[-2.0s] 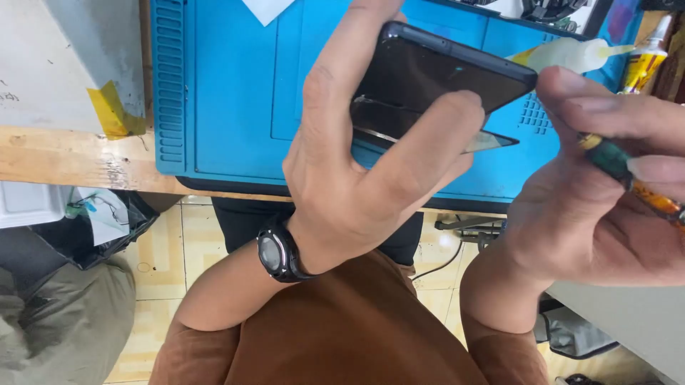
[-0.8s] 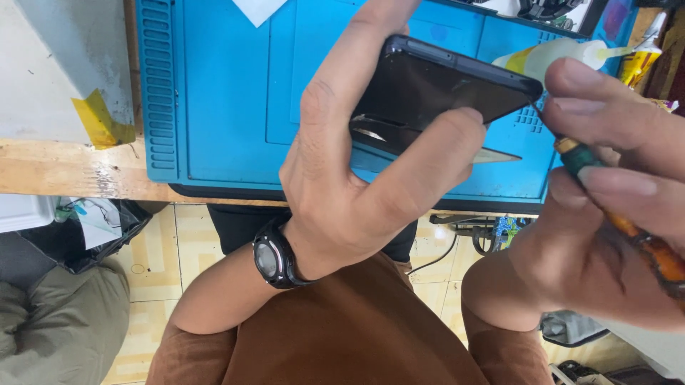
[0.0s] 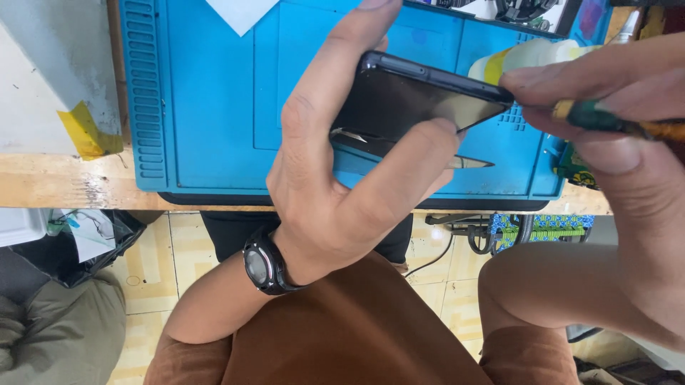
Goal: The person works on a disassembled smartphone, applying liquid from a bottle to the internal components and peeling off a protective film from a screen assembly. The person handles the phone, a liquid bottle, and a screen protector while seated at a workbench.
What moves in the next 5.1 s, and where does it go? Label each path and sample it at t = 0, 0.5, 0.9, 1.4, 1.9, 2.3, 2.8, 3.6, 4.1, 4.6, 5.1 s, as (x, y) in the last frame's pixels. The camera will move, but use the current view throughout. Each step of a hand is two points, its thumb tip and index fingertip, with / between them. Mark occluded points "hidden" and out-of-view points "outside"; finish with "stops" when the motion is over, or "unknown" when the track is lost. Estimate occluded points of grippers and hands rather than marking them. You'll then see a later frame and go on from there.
dark disassembled smartphone: (420, 102) (410, 120) (403, 140) (397, 164) (394, 189) (393, 195) (378, 206) (413, 233) (391, 221) (383, 217) (393, 228)
orange patterned craft knife: (626, 126) outside hidden hidden hidden hidden outside outside hidden hidden hidden
left hand: (432, 103)/(458, 121) (458, 142)/(442, 137) (452, 150)/(443, 160) (446, 163)/(451, 184) (439, 177)/(454, 212) (435, 175)/(443, 218) (436, 188)/(416, 225) (457, 198)/(460, 253) (443, 198)/(435, 248) (429, 199)/(422, 246) (441, 212)/(443, 274)
right hand: (624, 170)/(628, 149) (608, 179)/(614, 141) (612, 218)/(615, 152) (617, 245)/(556, 199) (589, 291)/(570, 209) (638, 330)/(595, 255) outside outside (617, 35)/(599, 24) outside (476, 298)/(516, 302)

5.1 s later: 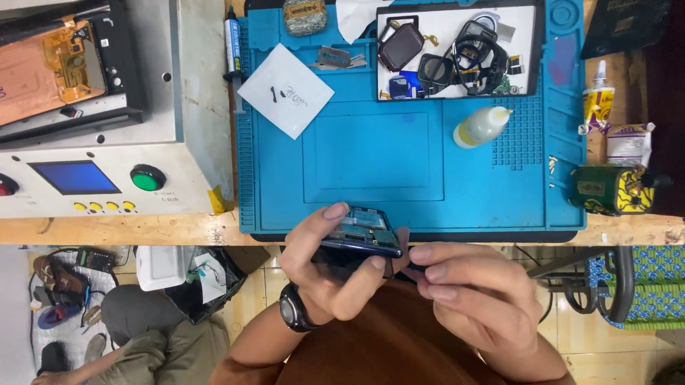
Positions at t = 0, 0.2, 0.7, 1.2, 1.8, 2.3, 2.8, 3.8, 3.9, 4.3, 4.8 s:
thin purple plastic pry strip: (413, 275) (409, 270) (406, 261) (399, 258) stops
left hand: (406, 233)/(376, 261) (400, 228)/(378, 256) (400, 228)/(384, 249) (403, 236)/(379, 244) (402, 231)/(379, 241) (397, 226)/(379, 242) (403, 234)/(381, 243) (394, 219)/(385, 240) (395, 218)/(383, 239) (389, 220)/(379, 240) (398, 229)/(380, 242)
right hand: (426, 290)/(439, 285) (411, 279)/(432, 281) (418, 270)/(426, 275) (415, 258)/(416, 258) (419, 251)/(427, 254) (419, 244)/(429, 249) (413, 251)/(414, 248) (422, 249)/(426, 246) (423, 247)/(425, 242) (421, 247)/(419, 244) (420, 245)/(425, 247)

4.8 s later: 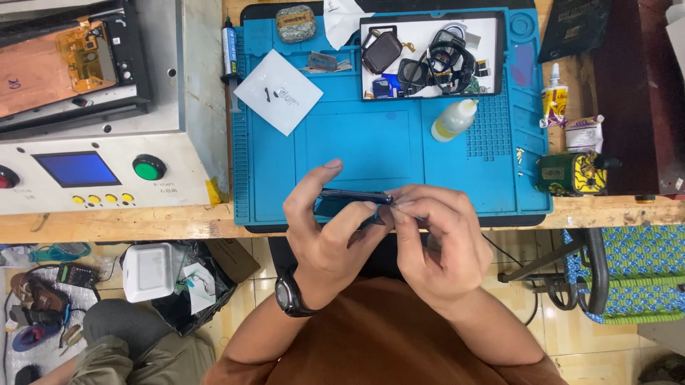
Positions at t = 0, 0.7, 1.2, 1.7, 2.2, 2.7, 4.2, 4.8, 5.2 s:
dark disassembled smartphone: (353, 201) (354, 198) (351, 210) (348, 217) stops
needle-tip squeeze bottle with yellow band: (454, 120) (454, 120) (454, 120) (454, 120) (454, 120) (454, 120) (454, 120) (523, 248) (470, 319)
thin purple plastic pry strip: (386, 216) (388, 212) (387, 223) (392, 227) (387, 225) (389, 223) (402, 242) stops
left hand: (384, 200)/(367, 207) (376, 190)/(368, 202) (389, 213)/(364, 217) (385, 224)/(362, 232) (384, 224)/(364, 228) (388, 221)/(365, 228) (389, 211)/(361, 231) stops
right hand: (402, 204)/(406, 205) (402, 203)/(408, 199) (395, 219)/(405, 217) (399, 236)/(402, 231) (394, 231)/(396, 224) (397, 225)/(398, 219) (490, 143)/(513, 116) (498, 263)/(560, 184) (435, 315)/(453, 261)

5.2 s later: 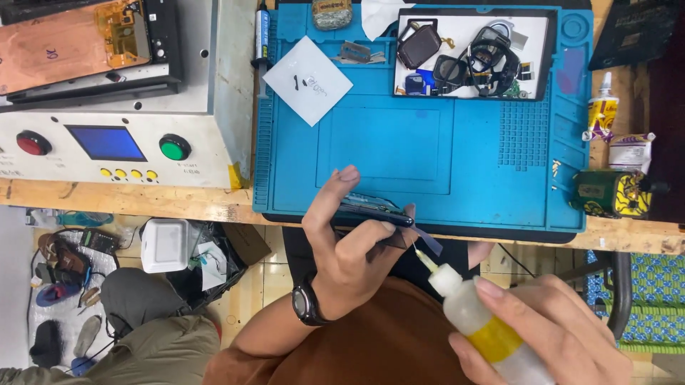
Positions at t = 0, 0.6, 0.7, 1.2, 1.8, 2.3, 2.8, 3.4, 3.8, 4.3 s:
dark disassembled smartphone: (374, 214) (370, 215) (371, 216) (369, 216) (378, 212) (379, 214) (380, 215) (383, 210) (384, 209) (391, 209)
needle-tip squeeze bottle with yellow band: (490, 334) (478, 321) (478, 321) (481, 315) (519, 132) (532, 130) stops
right hand: (453, 325)/(480, 272) (442, 319)/(468, 266) (441, 317)/(468, 266) (445, 311)/(473, 260) (509, 144)/(544, 118) (412, 275)/(456, 244) (419, 254)/(425, 244) (426, 246)/(431, 238) (448, 255)/(454, 247) (416, 262)/(437, 245)

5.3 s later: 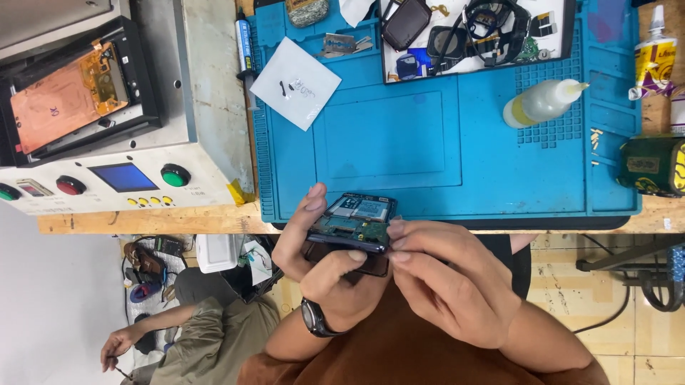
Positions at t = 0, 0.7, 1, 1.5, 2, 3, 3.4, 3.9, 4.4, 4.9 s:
dark disassembled smartphone: (352, 228) (351, 233) (349, 233) (353, 229) (350, 232) (349, 242) (356, 240) (360, 236) (359, 235) (354, 233)
needle-tip squeeze bottle with yellow band: (539, 104) (539, 104) (539, 104) (539, 104) (539, 104) (539, 104) (539, 104) (539, 104) (531, 105) (494, 305)
thin purple plastic pry strip: (391, 249) (393, 237) (396, 235) (399, 245) (393, 250) (391, 249) (414, 259) (454, 213) (486, 177) (486, 177)
left hand: (374, 240)/(356, 256) (389, 242)/(355, 251) (391, 243)/(358, 252) (404, 236)/(361, 257) (381, 228)/(356, 253) (380, 245)/(352, 269) (401, 236)/(356, 271) (402, 230)/(362, 259) stops
right hand: (390, 262)/(400, 250) (394, 259)/(401, 255) (394, 258)/(400, 254) (408, 260)/(413, 255) (390, 267)/(395, 256) (403, 276)/(384, 267) (430, 284)/(434, 283) (486, 166)/(501, 165) (505, 118)/(570, 87) (459, 322)/(461, 252)

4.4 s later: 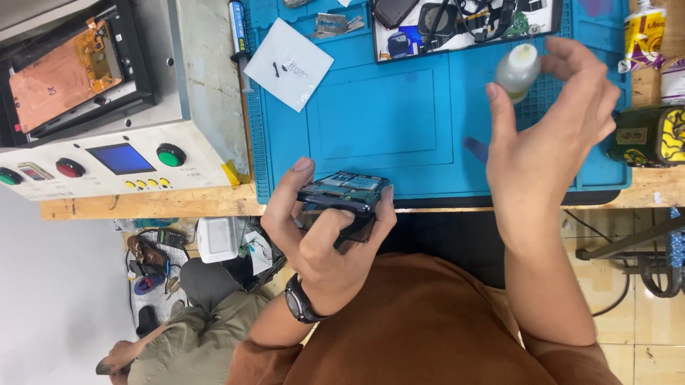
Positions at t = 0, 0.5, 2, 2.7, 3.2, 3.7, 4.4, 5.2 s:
dark disassembled smartphone: (342, 199) (338, 197) (340, 202) (335, 195) (328, 198) (331, 198) (336, 200) (341, 190)
needle-tip squeeze bottle with yellow band: (517, 74) (475, 266) (464, 266) (501, 109) stops
left hand: (383, 190)/(343, 215) (385, 193)/(339, 215) (384, 199)/(337, 223) (363, 184)/(340, 203) (347, 192)/(339, 201) (354, 194)/(343, 202) (355, 198)/(341, 208) (390, 183)/(347, 208)
right hand: (489, 85)/(550, 47) (439, 280)/(440, 211) (436, 280)/(427, 213) (462, 196)/(492, 219) (348, 213)/(353, 211) (356, 204)/(356, 208) (372, 213)/(370, 211) (457, 188)/(477, 186)

